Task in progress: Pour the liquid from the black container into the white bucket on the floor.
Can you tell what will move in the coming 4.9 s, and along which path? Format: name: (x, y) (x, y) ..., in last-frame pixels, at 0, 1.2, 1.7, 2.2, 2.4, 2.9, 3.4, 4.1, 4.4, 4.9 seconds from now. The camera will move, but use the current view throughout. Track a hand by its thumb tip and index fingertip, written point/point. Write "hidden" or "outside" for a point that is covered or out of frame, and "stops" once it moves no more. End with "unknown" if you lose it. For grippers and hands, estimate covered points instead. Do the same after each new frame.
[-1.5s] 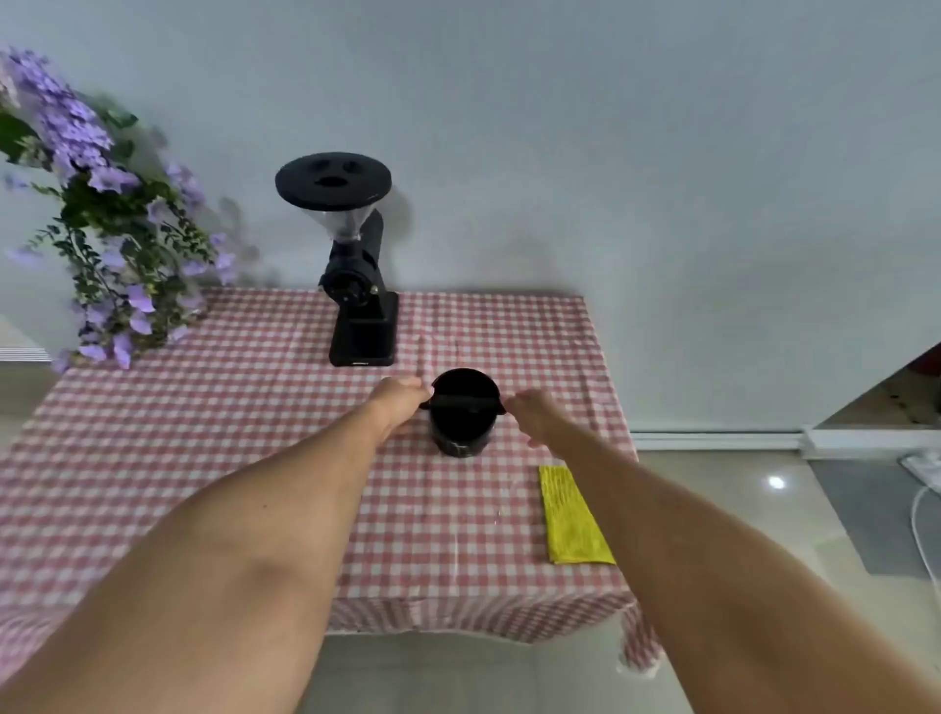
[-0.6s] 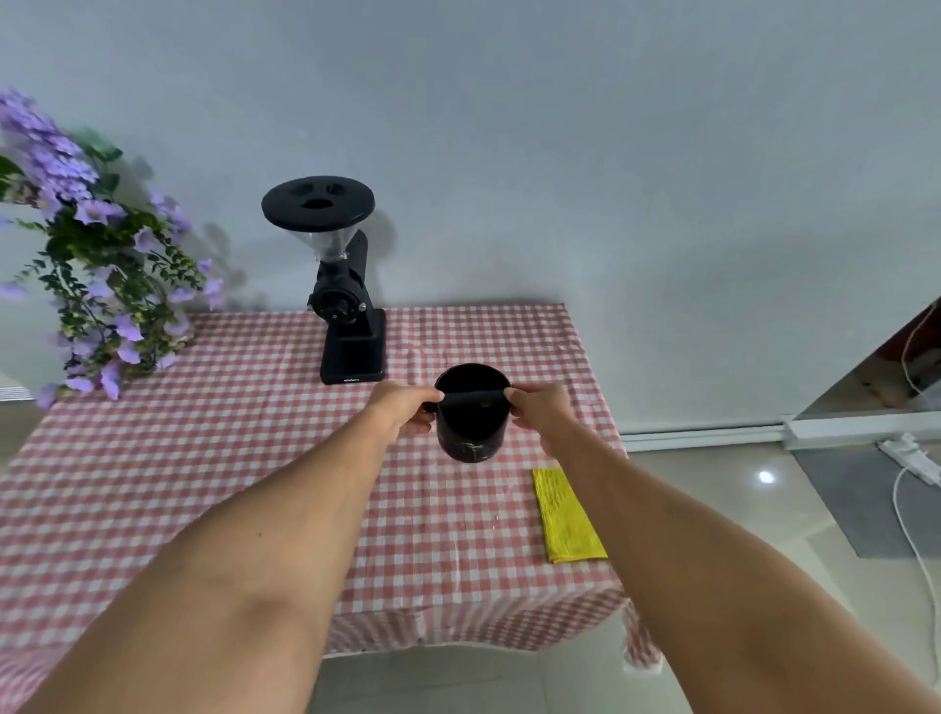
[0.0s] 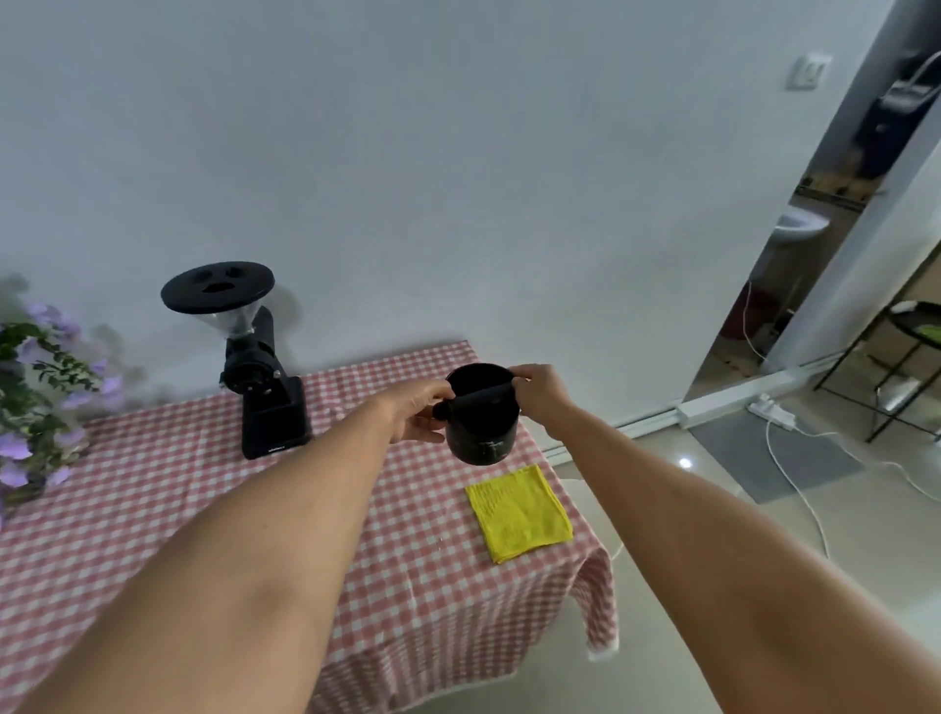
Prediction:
black container with crossbar: (481, 412) (693, 394) (682, 392) (656, 399) (645, 405) (614, 457) (592, 498) (579, 516) (578, 515) (582, 508)
left hand: (453, 400)/(451, 403) (687, 377)/(669, 390) (678, 388)/(666, 395) (657, 386)/(643, 403) (645, 398)/(633, 412) (615, 454)/(605, 462) (593, 492)/(580, 500) (590, 511)/(555, 507) (587, 516)/(557, 501) (595, 521)/(568, 491)
right hand: (522, 384)/(501, 380) (728, 383)/(712, 389) (709, 387)/(695, 385) (674, 394)/(661, 393) (660, 397)/(647, 396) (625, 446)/(614, 445) (602, 487)/(593, 486) (621, 524)/(617, 512) stops

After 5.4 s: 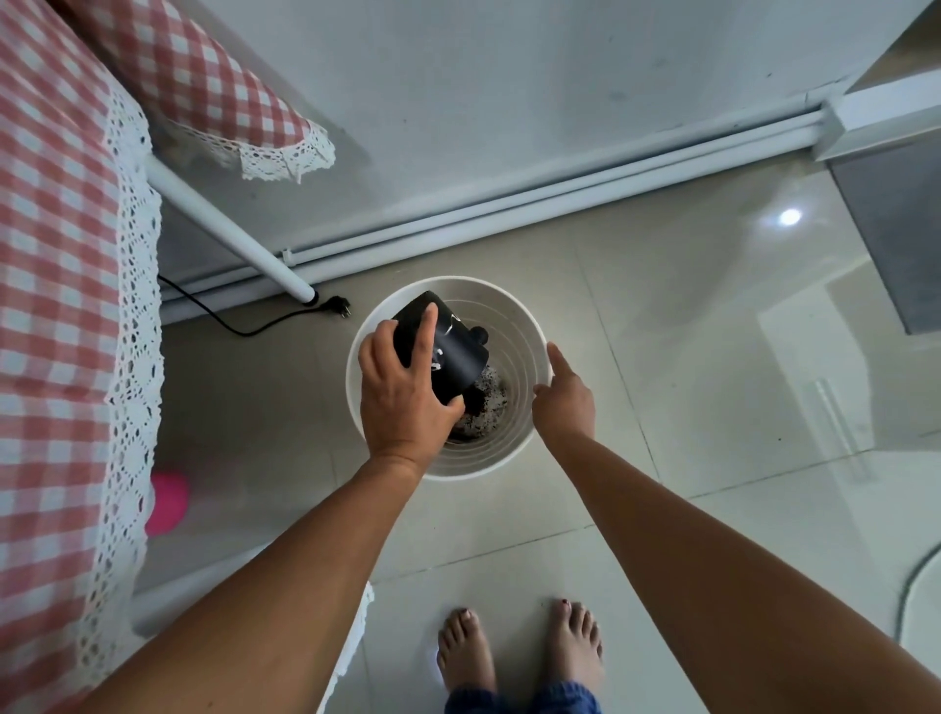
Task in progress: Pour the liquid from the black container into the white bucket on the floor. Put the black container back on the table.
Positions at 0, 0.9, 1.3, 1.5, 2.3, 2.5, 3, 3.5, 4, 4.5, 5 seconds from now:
black container with crossbar: (443, 352) (433, 341) (419, 339) (427, 346) (401, 271) (338, 195) hidden hidden hidden hidden hidden
left hand: (458, 399)/(421, 310) (449, 387)/(408, 299) (436, 360)/(387, 310) (422, 345)/(393, 327) (343, 226)/(370, 271) (211, 76)/(317, 190) unknown
right hand: (549, 392)/(554, 341) (552, 391)/(554, 341) (551, 394)/(553, 342) (551, 394)/(553, 342) (430, 179)/(431, 185) (367, 51)/(378, 38) unknown

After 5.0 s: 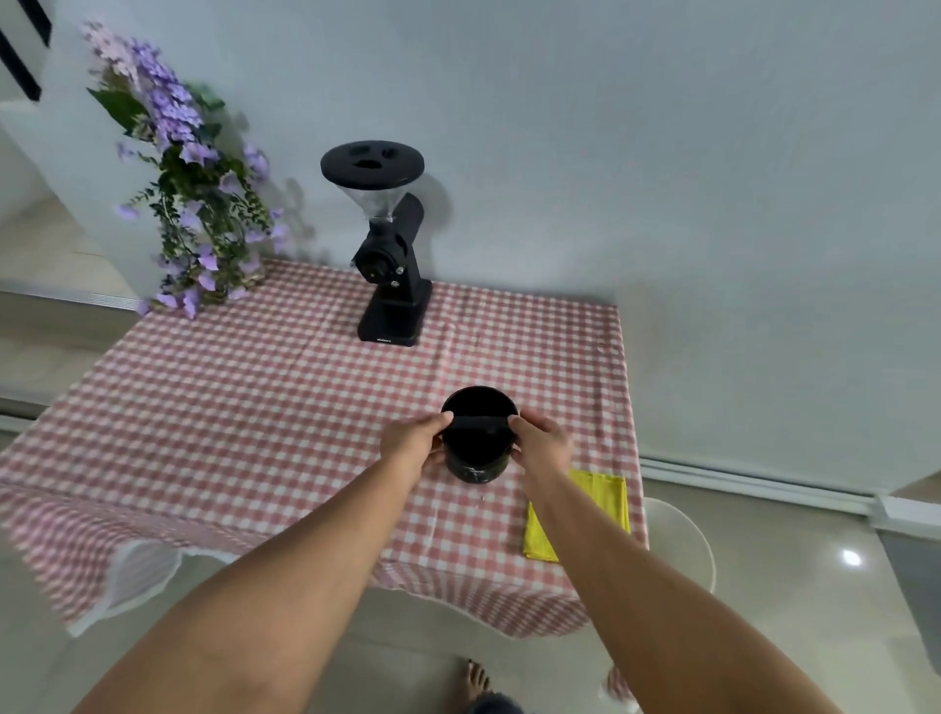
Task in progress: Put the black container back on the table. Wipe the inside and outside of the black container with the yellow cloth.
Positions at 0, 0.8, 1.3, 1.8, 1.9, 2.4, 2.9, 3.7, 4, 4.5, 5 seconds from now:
black container with crossbar: (478, 433) (476, 420) (501, 429) (508, 433) (508, 435) (509, 435) (504, 414) (505, 367) (514, 377) (522, 394) (522, 397)
yellow cloth: (579, 512) (579, 512) (579, 512) (579, 512) (571, 513) (561, 509) (567, 456) (545, 376) (558, 383) (564, 383) (570, 362)
left hand: (453, 418)/(444, 423) (453, 408)/(450, 406) (478, 416)/(472, 416) (483, 420)/(475, 415) (481, 420)/(474, 416) (490, 416)/(482, 423) (482, 398)/(481, 405) (475, 371)/(490, 381) (480, 372)/(495, 381) (490, 358)/(501, 375) (491, 360)/(503, 373)
right hand: (508, 420)/(516, 415) (508, 420)/(519, 415) (558, 441)/(555, 441) (593, 512)/(636, 523) (591, 520)/(637, 531) (568, 494)/(589, 501) (579, 441)/(584, 435) (526, 373)/(534, 357) (554, 362)/(538, 372) (566, 351)/(532, 360) (564, 362)/(548, 375)

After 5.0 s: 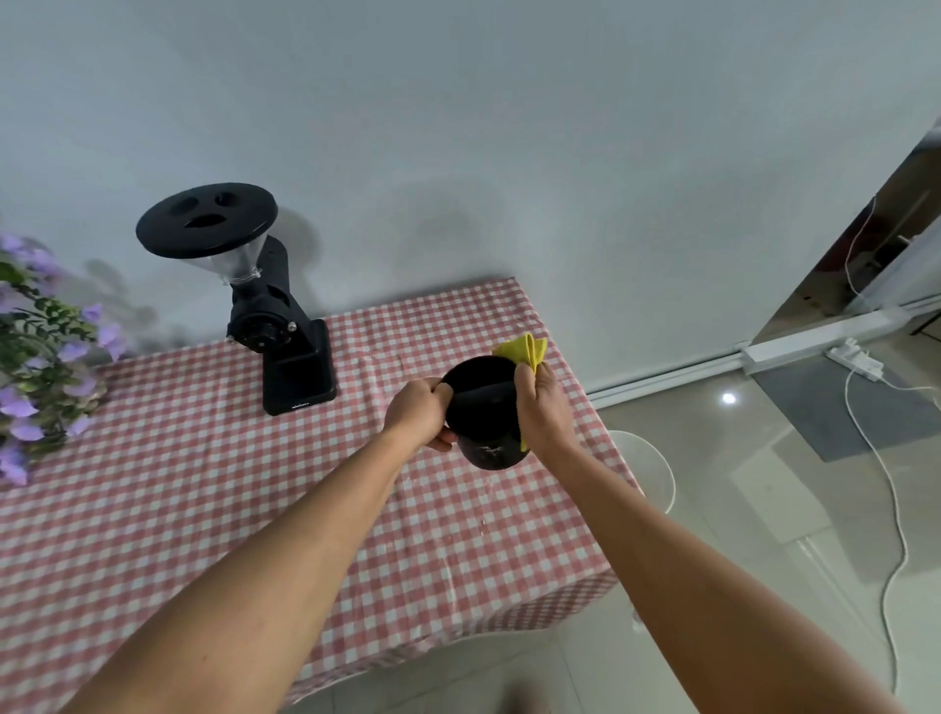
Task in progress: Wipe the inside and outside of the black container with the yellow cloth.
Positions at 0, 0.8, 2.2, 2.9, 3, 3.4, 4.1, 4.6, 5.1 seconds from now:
black container with crossbar: (485, 411) (472, 398) (467, 392) (465, 379) (467, 383) (469, 396) (472, 403) (468, 401) (471, 416)
yellow cloth: (522, 361) (522, 388) (518, 400) (516, 398) (520, 407) (513, 398) (522, 376) (513, 398) (516, 397)
left hand: (440, 387)/(456, 394) (429, 372)/(444, 382) (425, 366)/(440, 382) (428, 352)/(433, 350) (433, 354)/(432, 340) (438, 360)/(442, 347) (426, 377)/(443, 396) (426, 379)/(430, 374) (444, 376)/(452, 363)
right hand: (520, 364)/(506, 381) (519, 360)/(507, 372) (531, 356)/(511, 376) (513, 368)/(508, 369) (514, 374)/(508, 374) (507, 356)/(480, 384) (528, 350)/(503, 365) (514, 364)/(511, 381) (516, 367)/(503, 385)

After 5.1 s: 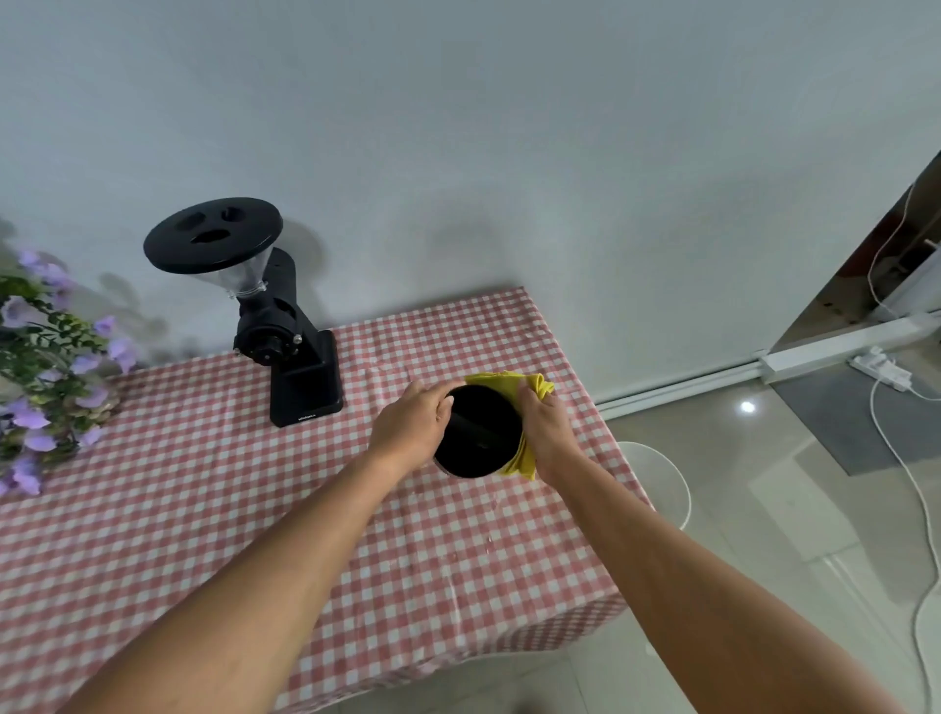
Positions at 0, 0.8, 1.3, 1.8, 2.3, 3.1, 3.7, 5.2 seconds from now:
black container with crossbar: (476, 431) (461, 470) (454, 466) (447, 473) (448, 460) (450, 457) (444, 482) (439, 453)
yellow cloth: (522, 412) (501, 463) (510, 464) (479, 439) (487, 434) (480, 426) (492, 463) (476, 451)
left hand: (448, 391)/(458, 377) (429, 425)/(440, 419) (422, 421)/(406, 420) (400, 462)/(417, 471) (398, 440)/(417, 453) (410, 423)/(429, 429) (431, 436)/(419, 434) (429, 433)/(421, 434)
right hand: (522, 381)/(509, 399) (494, 440)/(477, 446) (503, 433)/(491, 446) (472, 427)/(464, 440) (471, 418)/(450, 425) (472, 411)/(452, 422) (499, 430)/(499, 443) (472, 428)/(452, 426)

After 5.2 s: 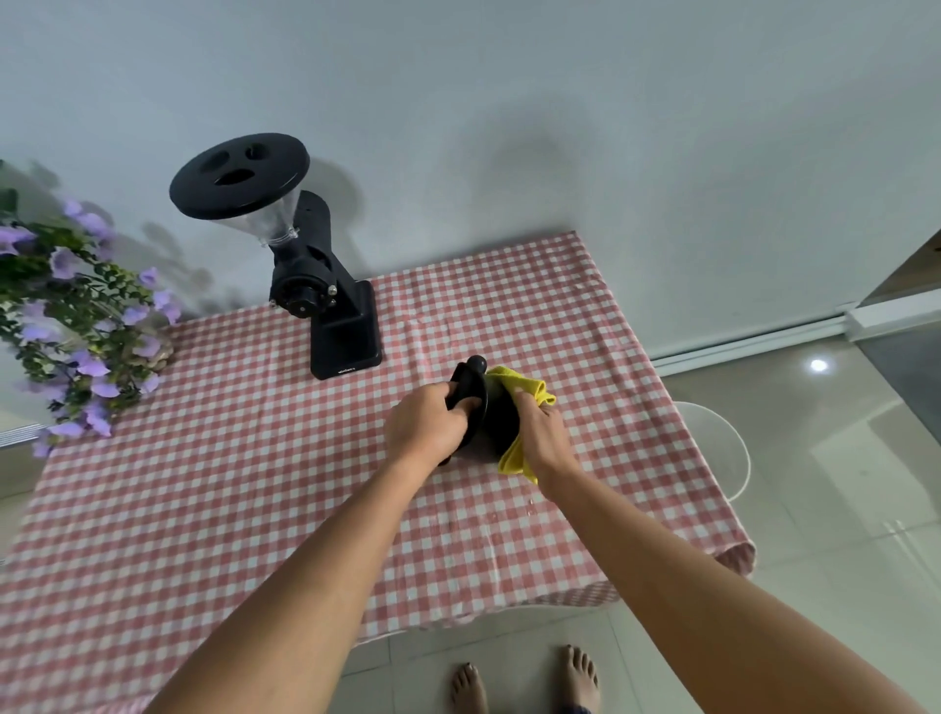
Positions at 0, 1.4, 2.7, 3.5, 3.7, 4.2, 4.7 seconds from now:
yellow cloth: (519, 412) (512, 398) (520, 383) (517, 421) (512, 428) (525, 410) (506, 393)
left hand: (469, 392)/(461, 391) (471, 396)/(465, 391) (475, 404)/(478, 383) (472, 402)/(473, 384) (476, 401)/(472, 384) (468, 392)/(473, 387) (462, 386)/(452, 395)
right hand: (515, 388)/(493, 385) (504, 395)/(496, 383) (523, 350)/(511, 380) (519, 361)/(518, 390) (520, 372)/(518, 398) (514, 373)/(499, 393) (496, 385)/(477, 398)

